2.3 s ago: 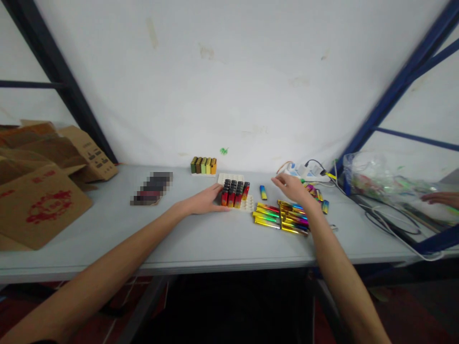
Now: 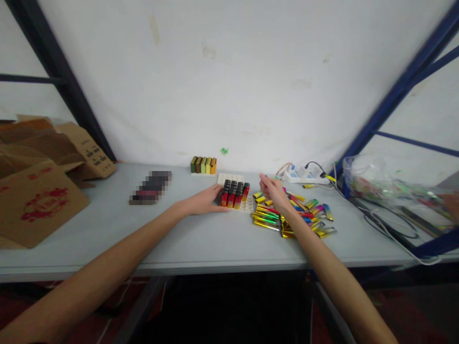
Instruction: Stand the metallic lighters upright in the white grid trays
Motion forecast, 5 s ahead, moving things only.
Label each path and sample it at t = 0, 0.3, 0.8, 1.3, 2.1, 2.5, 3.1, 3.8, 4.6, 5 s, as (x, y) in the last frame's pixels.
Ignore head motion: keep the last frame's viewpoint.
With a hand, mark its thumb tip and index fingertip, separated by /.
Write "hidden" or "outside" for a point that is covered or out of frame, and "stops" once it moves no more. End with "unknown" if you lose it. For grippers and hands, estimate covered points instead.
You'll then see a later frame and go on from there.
magenta and gold lighter: (272, 188) (264, 186) (262, 192) (257, 187) (248, 198) (247, 192) stops
green and gold lighter: hidden hidden hidden hidden hidden hidden (278, 212) (266, 198) (263, 186) (269, 182)
right hand: (261, 173)/(264, 189) (253, 182)/(265, 194) (253, 190)/(262, 198) (252, 184)/(252, 189) (248, 193)/(252, 198) (257, 189)/(262, 195) (273, 217)/(271, 215) (270, 193)/(269, 192) (260, 177)/(255, 183) (259, 177)/(259, 189)

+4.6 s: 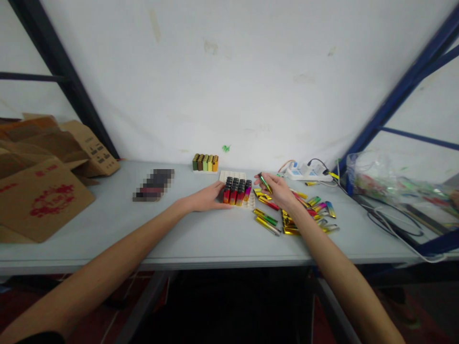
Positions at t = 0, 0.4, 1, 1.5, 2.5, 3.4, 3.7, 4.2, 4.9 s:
green and gold lighter: (265, 183) (271, 179) (263, 186) (257, 185) (247, 195) stops
gold metallic lighter: hidden hidden hidden hidden hidden (283, 189) (281, 187) (274, 177) (269, 181)
right hand: (262, 174)/(257, 180) (261, 174)/(261, 186) (258, 181)/(266, 192) (252, 185)/(262, 194) (273, 177)/(273, 181) (288, 193)/(282, 189) (285, 191)/(286, 188) (276, 174)/(277, 176) (261, 178)/(271, 193)

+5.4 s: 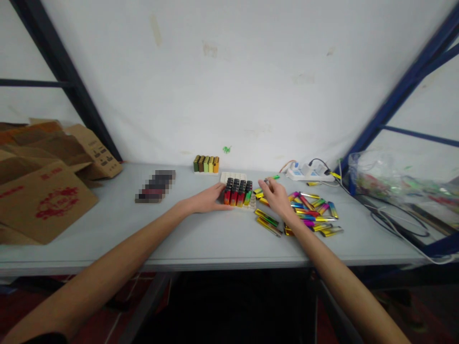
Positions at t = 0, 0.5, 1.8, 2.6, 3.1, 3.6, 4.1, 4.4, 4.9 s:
gold metallic lighter: (268, 183) (251, 197) (247, 199) stops
gold metallic lighter: (313, 183) (313, 183) (313, 183) (318, 187) (301, 180) (275, 175) (273, 185) (270, 183) (258, 188)
right hand: (260, 181)/(266, 192) (253, 190)/(260, 199) (314, 181)/(310, 179) (316, 187)/(313, 186) (296, 173)/(296, 173) (267, 175)/(275, 187) (267, 186)/(274, 194) (263, 182)/(269, 191) (261, 184)/(263, 190)

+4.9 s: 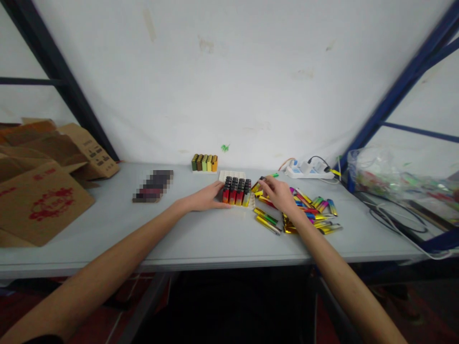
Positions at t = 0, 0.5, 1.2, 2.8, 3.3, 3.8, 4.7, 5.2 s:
gold metallic lighter: hidden hidden hidden (275, 182) (274, 187) (268, 188) (257, 190) (254, 194)
right hand: (260, 182)/(262, 189) (258, 184)/(260, 188) (252, 188)/(254, 192) (266, 176)/(275, 191) (272, 178)/(276, 191) unknown

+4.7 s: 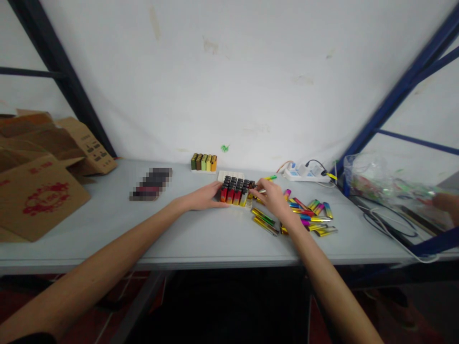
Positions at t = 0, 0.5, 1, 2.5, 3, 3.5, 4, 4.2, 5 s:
green and gold lighter: (265, 217) (265, 217) (265, 217) (256, 198) (263, 191) (268, 183) (267, 186) (266, 182) (253, 195)
right hand: (250, 190)/(256, 192) (251, 190)/(256, 195) (251, 194)/(252, 195) (259, 199)/(262, 198) (260, 185)/(259, 184) (257, 179)/(268, 191) (258, 184)/(266, 194) (257, 179)/(263, 188) (251, 193)/(258, 199)

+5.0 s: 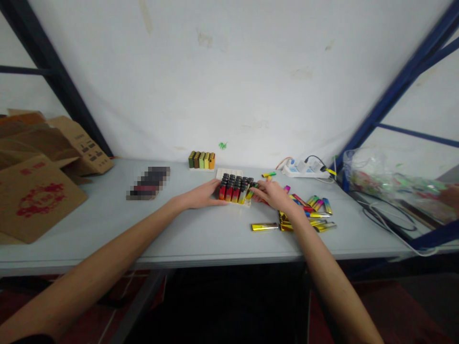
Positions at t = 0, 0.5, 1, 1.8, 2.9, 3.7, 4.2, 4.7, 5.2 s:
silver and gold lighter: (264, 226) (264, 226) (261, 223) (264, 181) (257, 188) (251, 195) stops
right hand: (249, 190)/(257, 196) (257, 206)/(262, 208) (266, 229)/(269, 224) (265, 177)/(269, 178) (255, 190)/(264, 196) (251, 190)/(262, 196) (244, 195)/(256, 201) (284, 188)/(283, 187) (274, 196)/(276, 194)

